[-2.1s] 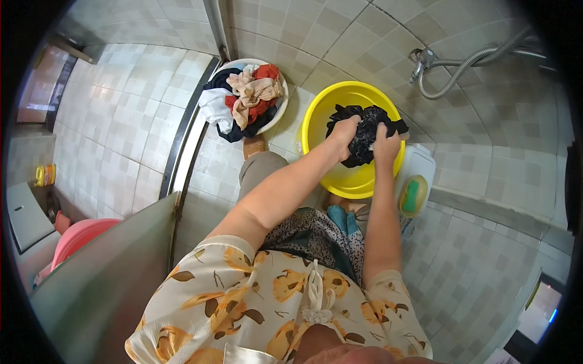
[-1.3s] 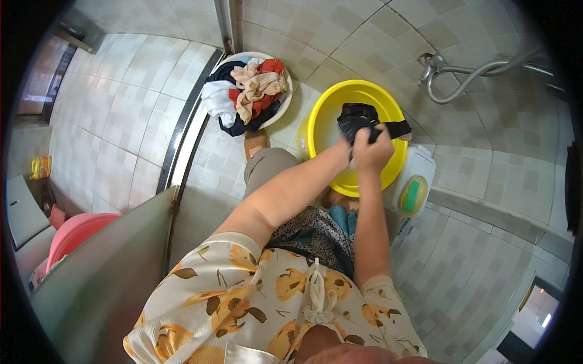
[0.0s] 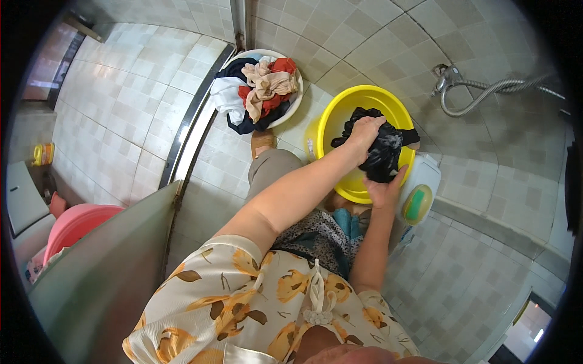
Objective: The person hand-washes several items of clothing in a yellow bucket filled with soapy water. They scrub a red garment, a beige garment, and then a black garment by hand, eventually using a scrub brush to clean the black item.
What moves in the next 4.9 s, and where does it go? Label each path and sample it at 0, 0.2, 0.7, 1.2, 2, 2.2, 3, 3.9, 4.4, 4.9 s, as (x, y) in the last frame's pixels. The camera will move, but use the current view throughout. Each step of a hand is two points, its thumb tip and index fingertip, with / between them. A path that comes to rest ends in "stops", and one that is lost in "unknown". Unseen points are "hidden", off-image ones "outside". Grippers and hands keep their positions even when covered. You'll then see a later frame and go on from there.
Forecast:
black garment: (379, 146) (390, 132) (386, 133) (390, 141) (380, 144) (381, 149) (389, 148) (376, 133) (380, 158) (384, 147)
left hand: (383, 117)/(383, 122) (386, 118)/(387, 127) (377, 128)/(383, 129) (382, 129)/(388, 134) (375, 118)/(379, 128) (384, 119)/(384, 125) (370, 123)/(363, 130) (365, 123)/(372, 127) (390, 125)/(386, 125) (383, 134)/(390, 140)
right hand: (398, 160)/(381, 153) (412, 147)/(409, 142) (401, 125)/(415, 128) (397, 136)/(406, 141) (379, 154)/(395, 136) (379, 157)/(387, 148) (407, 145)/(403, 137) (370, 136)/(382, 136) (386, 150)/(393, 139) (396, 138)/(403, 137)

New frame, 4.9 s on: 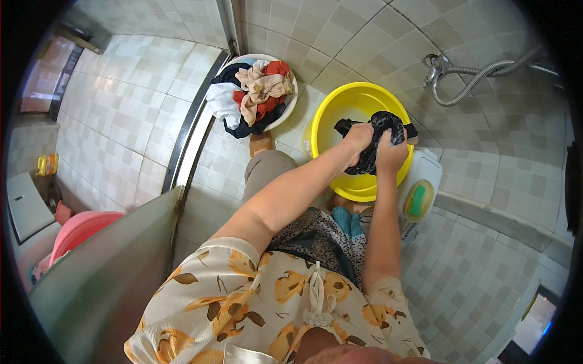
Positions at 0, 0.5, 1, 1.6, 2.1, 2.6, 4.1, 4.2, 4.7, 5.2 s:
black garment: (374, 139) (372, 147) (376, 149) (362, 126) (362, 125) (369, 138) (366, 141) (360, 142) (360, 153) (340, 129)
left hand: (372, 127)/(381, 132) (382, 124)/(386, 132) (378, 111)/(376, 120) (359, 118)/(370, 122) (359, 119)/(370, 130) (355, 102)/(378, 122) (398, 137)/(385, 141) (396, 132)/(386, 131) (362, 114)/(356, 126) (347, 112)/(352, 118)
right hand: (385, 129)/(394, 127) (391, 134)/(394, 126) (391, 142)/(395, 140) (364, 131)/(377, 127) (370, 124)/(381, 124) (365, 149)/(373, 138) (395, 147)/(395, 134) (385, 142)/(390, 132) (364, 155)/(368, 150) (346, 138)/(359, 127)

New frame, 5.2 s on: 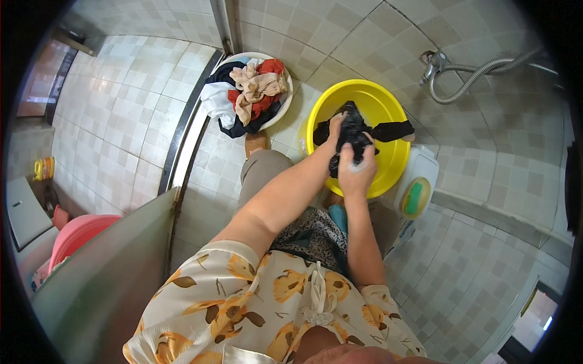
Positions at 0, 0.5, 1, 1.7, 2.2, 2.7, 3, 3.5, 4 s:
black garment: (349, 134) (342, 128) (370, 142) (390, 150) (375, 151) (379, 155) (389, 150) (376, 149) (380, 134)
left hand: (357, 117)/(361, 124) (354, 120)/(362, 126) (373, 115)/(390, 136) (389, 127)/(395, 136) (381, 135)/(386, 126) (387, 145)/(398, 140) (387, 139)/(373, 115) (369, 113)/(361, 124) (369, 123)/(370, 120)
right hand: (355, 143)/(369, 133) (354, 134)/(362, 133) (395, 137)/(385, 134) (415, 140)/(415, 138) (388, 163)/(393, 151) (382, 159)/(390, 144) (414, 151)/(410, 141) (362, 173)/(373, 147) (378, 138)/(386, 137)

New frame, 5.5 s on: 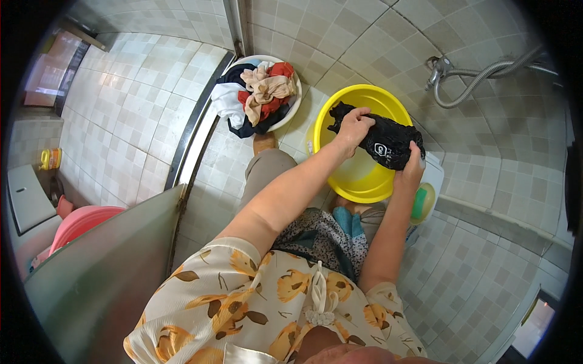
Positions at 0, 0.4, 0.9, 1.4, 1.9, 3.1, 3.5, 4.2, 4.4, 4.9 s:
black garment: (383, 139) (352, 144) (375, 147) (372, 150) (380, 135) (389, 135) (353, 131) (363, 156) (374, 153) (344, 134)
left hand: (375, 121)/(372, 111) (356, 111)/(351, 115) (380, 138)/(386, 142) (377, 132)/(380, 141) (366, 124)/(366, 127) (379, 130)/(379, 120) (354, 102)/(360, 105) (383, 120)/(379, 120) (377, 115)/(371, 110) (349, 106)/(353, 111)
right hand: (407, 146)/(408, 140) (347, 152)/(353, 145) (386, 139)/(394, 137) (390, 124)/(398, 128) (392, 132)/(387, 129) (410, 151)/(415, 146) (335, 149)/(344, 144) (367, 154)/(376, 147) (396, 155)/(396, 151) (341, 145)/(352, 132)

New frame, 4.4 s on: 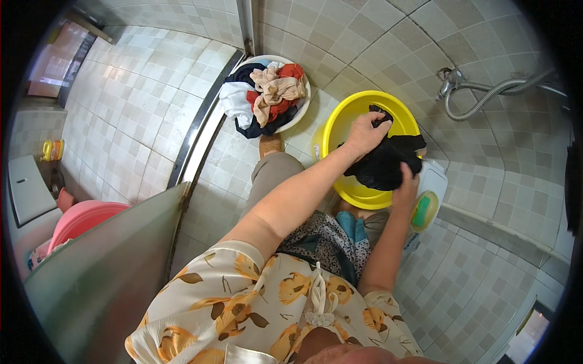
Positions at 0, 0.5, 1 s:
black garment: (383, 161) (355, 141) (363, 138)
left hand: (388, 123)/(382, 118) (361, 113)/(364, 117) (358, 124)/(374, 129)
right hand: (404, 164)/(404, 160) (353, 153)/(363, 140) (360, 139)/(374, 134)

